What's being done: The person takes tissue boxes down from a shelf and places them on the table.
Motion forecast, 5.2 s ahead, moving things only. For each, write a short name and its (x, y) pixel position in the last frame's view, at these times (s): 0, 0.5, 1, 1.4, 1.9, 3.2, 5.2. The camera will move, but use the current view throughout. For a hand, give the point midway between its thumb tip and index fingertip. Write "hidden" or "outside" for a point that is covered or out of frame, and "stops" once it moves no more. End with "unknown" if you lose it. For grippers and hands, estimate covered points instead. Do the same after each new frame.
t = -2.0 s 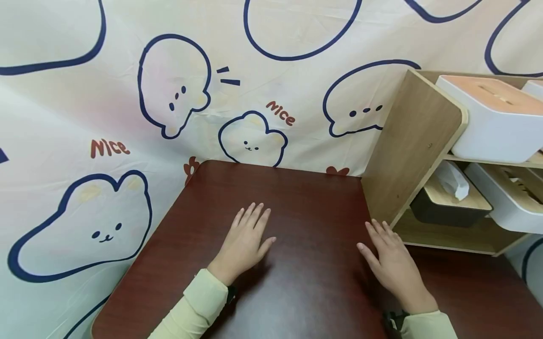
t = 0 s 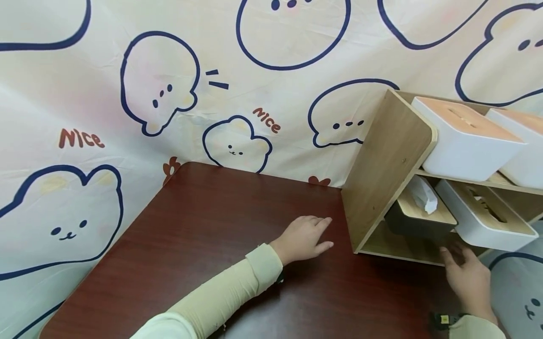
wooden shelf rack: (437, 181) (437, 181) (439, 182) (442, 182) (442, 183) (424, 179) (386, 172)
large white tissue box with orange wooden lid: (522, 146) (522, 146) (531, 148) (542, 152) outside (525, 146) (482, 140)
left hand: (325, 231) (347, 234) (355, 230) (364, 228) (362, 219) (340, 214) (305, 210)
right hand: (444, 245) (468, 251) (485, 257) (486, 254) (488, 255) (455, 253) unknown

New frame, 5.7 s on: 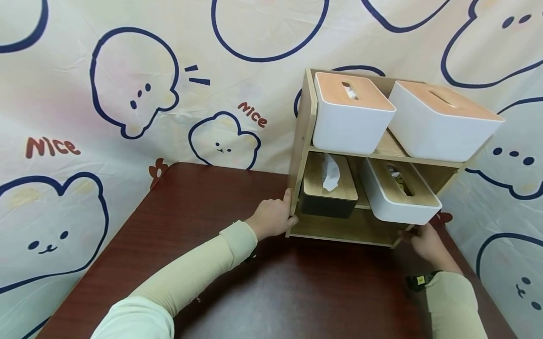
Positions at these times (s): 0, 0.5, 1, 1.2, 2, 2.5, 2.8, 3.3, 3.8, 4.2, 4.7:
wooden shelf rack: (365, 160) (357, 158) (348, 157) (342, 156) (322, 153) (313, 152) (308, 152) stops
large white tissue box with orange wooden lid: (442, 121) (429, 120) (417, 118) (409, 117) (384, 114) (374, 112) (368, 111) (365, 110) (366, 111) (364, 115) (366, 116)
left hand: (287, 203) (280, 203) (272, 202) (267, 202) (250, 202) (243, 200) (239, 200) (237, 198) (239, 197) (239, 208) (239, 210)

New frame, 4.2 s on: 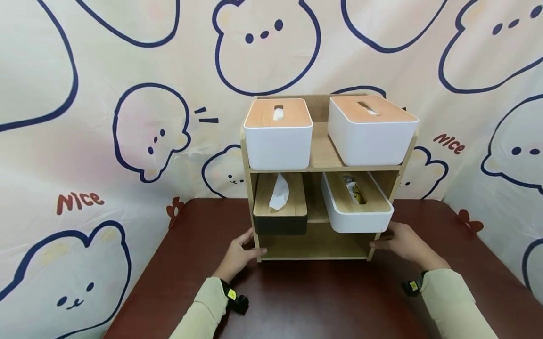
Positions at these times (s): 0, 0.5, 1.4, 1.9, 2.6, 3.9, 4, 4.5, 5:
large white tissue box with orange wooden lid: (371, 130) (373, 131) (370, 127) (360, 128) (353, 128) (347, 128) stops
right hand: (366, 232) (382, 211) (401, 136) (387, 142) (375, 140) (367, 141) stops

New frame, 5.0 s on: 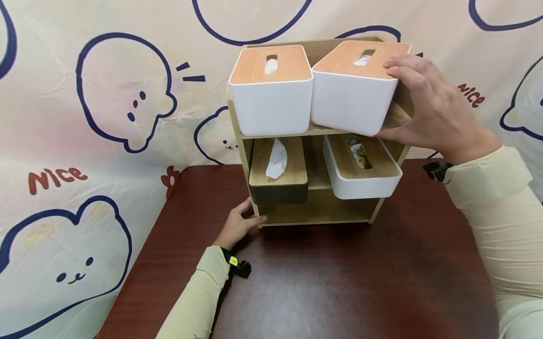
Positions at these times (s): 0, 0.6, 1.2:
right hand: (379, 103) (382, 97) (385, 89)

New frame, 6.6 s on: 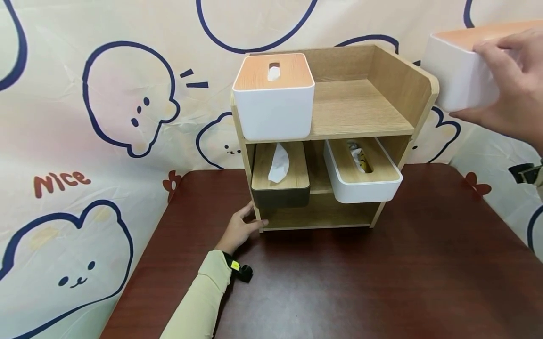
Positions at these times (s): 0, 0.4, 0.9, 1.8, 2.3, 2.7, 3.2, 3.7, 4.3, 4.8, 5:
large white tissue box with orange wooden lid: (479, 66) (482, 77) (483, 95) (483, 112) (477, 123) (475, 132) (467, 142) (458, 154) (456, 160) (453, 166) (451, 167)
right hand: (462, 75) (462, 86) (454, 105) (447, 123) (443, 136) (440, 144) (432, 152) (423, 164) (419, 169) (416, 176) (415, 178)

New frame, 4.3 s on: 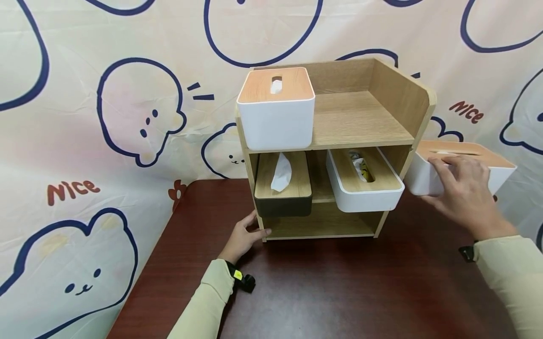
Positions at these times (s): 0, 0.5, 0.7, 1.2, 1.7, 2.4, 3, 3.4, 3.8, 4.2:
large white tissue box with orange wooden lid: (456, 169) (454, 174) (453, 176) (449, 182) (444, 187) (438, 193) (437, 194) (435, 194) stops
right hand: (420, 178) (418, 185) (417, 186) (414, 191) (410, 195) (405, 199) (400, 202) stops

